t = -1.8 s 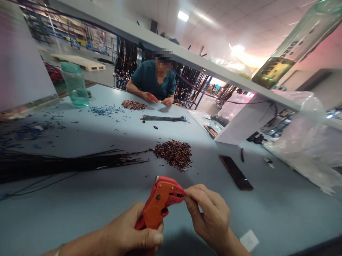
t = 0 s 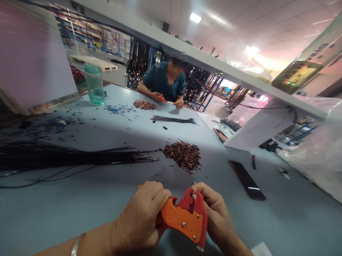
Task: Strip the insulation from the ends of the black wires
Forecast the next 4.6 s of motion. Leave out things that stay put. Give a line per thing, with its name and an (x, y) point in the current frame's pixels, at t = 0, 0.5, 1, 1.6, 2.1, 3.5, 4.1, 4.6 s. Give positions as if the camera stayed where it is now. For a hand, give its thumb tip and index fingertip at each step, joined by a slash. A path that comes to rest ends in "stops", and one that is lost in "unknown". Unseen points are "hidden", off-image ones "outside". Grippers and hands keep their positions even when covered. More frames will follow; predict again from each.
red and orange wire stripper: (181, 218) (184, 227) (183, 226) (183, 227) (182, 228) (168, 196) (151, 180) (152, 182)
thin black wire: (195, 184) (193, 185) (194, 187) (192, 188) (190, 190) (183, 206) (173, 176) (173, 176)
left hand: (169, 213)/(169, 210) (161, 220)/(170, 212) (159, 222)/(171, 212) (159, 221)/(169, 215) (164, 220)/(164, 227) (172, 229)/(175, 228) (171, 189)/(164, 203) (173, 187)/(165, 197)
right hand: (192, 195)/(190, 203) (186, 211)/(186, 214) (181, 220)/(188, 221) (180, 221)/(186, 220) (177, 226)/(190, 227) (184, 208)/(181, 211) (157, 231)/(159, 221) (136, 248)/(156, 224)

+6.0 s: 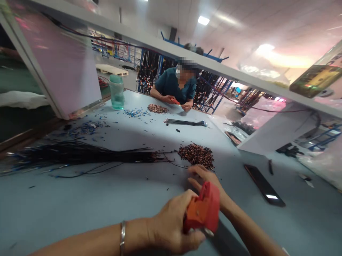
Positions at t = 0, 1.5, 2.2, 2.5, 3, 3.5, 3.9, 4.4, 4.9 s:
red and orange wire stripper: (201, 210) (211, 244) (166, 172) (167, 172) (171, 175) (182, 193) (198, 219) (200, 219) (198, 214)
thin black wire: (182, 167) (189, 176) (205, 188) (193, 183) (208, 182) (195, 195) (154, 187) (160, 195) (190, 183)
left hand: (199, 235)/(196, 214) outside/(195, 236) (178, 186)/(177, 183) (179, 187)/(176, 185) (181, 191)/(179, 189) (190, 225)/(189, 213) outside/(192, 250) outside/(193, 253) outside/(195, 250)
right hand: (191, 177)/(187, 173) (198, 180)/(199, 187) (213, 193)/(215, 200) (202, 188)/(204, 195) (215, 187)/(216, 195) (198, 192)/(199, 200) (166, 188)/(167, 192) (173, 193)/(177, 200) (201, 187)/(203, 195)

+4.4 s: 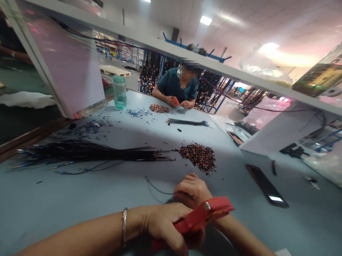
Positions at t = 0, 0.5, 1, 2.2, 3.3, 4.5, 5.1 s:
red and orange wire stripper: (200, 216) (199, 212) (188, 189) (187, 183) (189, 183) (190, 189) (190, 191)
thin black wire: (162, 192) (192, 182) (208, 176) (209, 185) (218, 192) (221, 181) (218, 186)
left hand: outside/(194, 248) outside/(195, 246) (191, 212)/(197, 211) (189, 205)/(194, 189) (185, 207)/(197, 188) (190, 226)/(198, 202) (191, 230)/(200, 204)
right hand: (175, 192)/(178, 198) (202, 186)/(204, 194) (210, 179)/(209, 185) (209, 188)/(205, 186) (200, 220)/(196, 224) (227, 184)/(223, 185) (226, 189)/(220, 186)

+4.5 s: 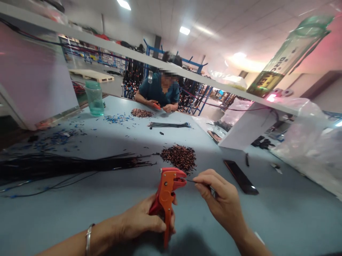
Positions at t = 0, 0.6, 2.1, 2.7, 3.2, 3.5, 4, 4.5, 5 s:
red and orange wire stripper: (166, 193) (167, 195) (167, 198) (167, 198) (167, 198) (166, 198) (167, 195) (160, 184) (163, 187)
thin black wire: (192, 181) (191, 186) (192, 191) (192, 192) (192, 192) (192, 193) (191, 189) (191, 180) (185, 190)
left hand: (165, 232)/(174, 206) (165, 237)/(176, 207) (177, 230)/(166, 234) (179, 229)/(166, 232) (181, 222)/(163, 234) (176, 223)/(161, 227) (178, 219)/(165, 227) (166, 203)/(170, 200) (161, 199)/(166, 190)
right hand: (198, 183)/(194, 185) (200, 188)/(193, 186) (197, 191)/(192, 192) (197, 191)/(192, 192) (195, 191)/(191, 194) (196, 192)/(191, 196) (196, 189)/(192, 192) (195, 182)/(192, 183) (185, 189)/(186, 197)

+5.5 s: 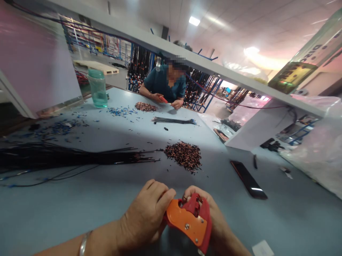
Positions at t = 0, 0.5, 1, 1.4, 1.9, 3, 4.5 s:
red and orange wire stripper: (185, 218) (184, 218) (184, 219) (183, 220) (182, 215) (159, 179) (172, 198)
thin black wire: (184, 198) hidden hidden hidden hidden (186, 188) (196, 191)
left hand: (169, 213)/(178, 196) (166, 212)/(177, 195) (165, 208)/(173, 202) (166, 205)/(166, 214) (166, 206)/(164, 216) (174, 203)/(169, 201) (176, 245)/(173, 229)
right hand: (184, 203)/(189, 204) (181, 210)/(185, 209) (180, 211)/(185, 212) (179, 213)/(187, 216) (177, 217)/(183, 217) (187, 188)/(185, 191) (198, 193)/(197, 199)

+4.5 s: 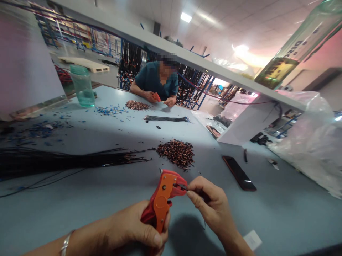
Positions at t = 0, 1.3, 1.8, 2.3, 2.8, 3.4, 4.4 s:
red and orange wire stripper: (162, 198) (162, 200) (162, 201) (162, 201) (162, 202) (162, 197) (152, 182)
thin black wire: (187, 189) (188, 192) (189, 193) (189, 194) (189, 194) (187, 189) (184, 183)
left hand: (165, 247)/(163, 231) (168, 240)/(163, 238) (171, 239)/(161, 238) (174, 235)/(158, 237) (176, 235)/(160, 243) (172, 228)/(161, 233) (162, 204)/(162, 201)
right hand: (189, 191)/(188, 197) (189, 191)/(187, 199) (190, 192)/(189, 201) (191, 191)/(189, 198) (190, 192)/(189, 199) (189, 189)/(188, 197) (187, 185)/(184, 188)

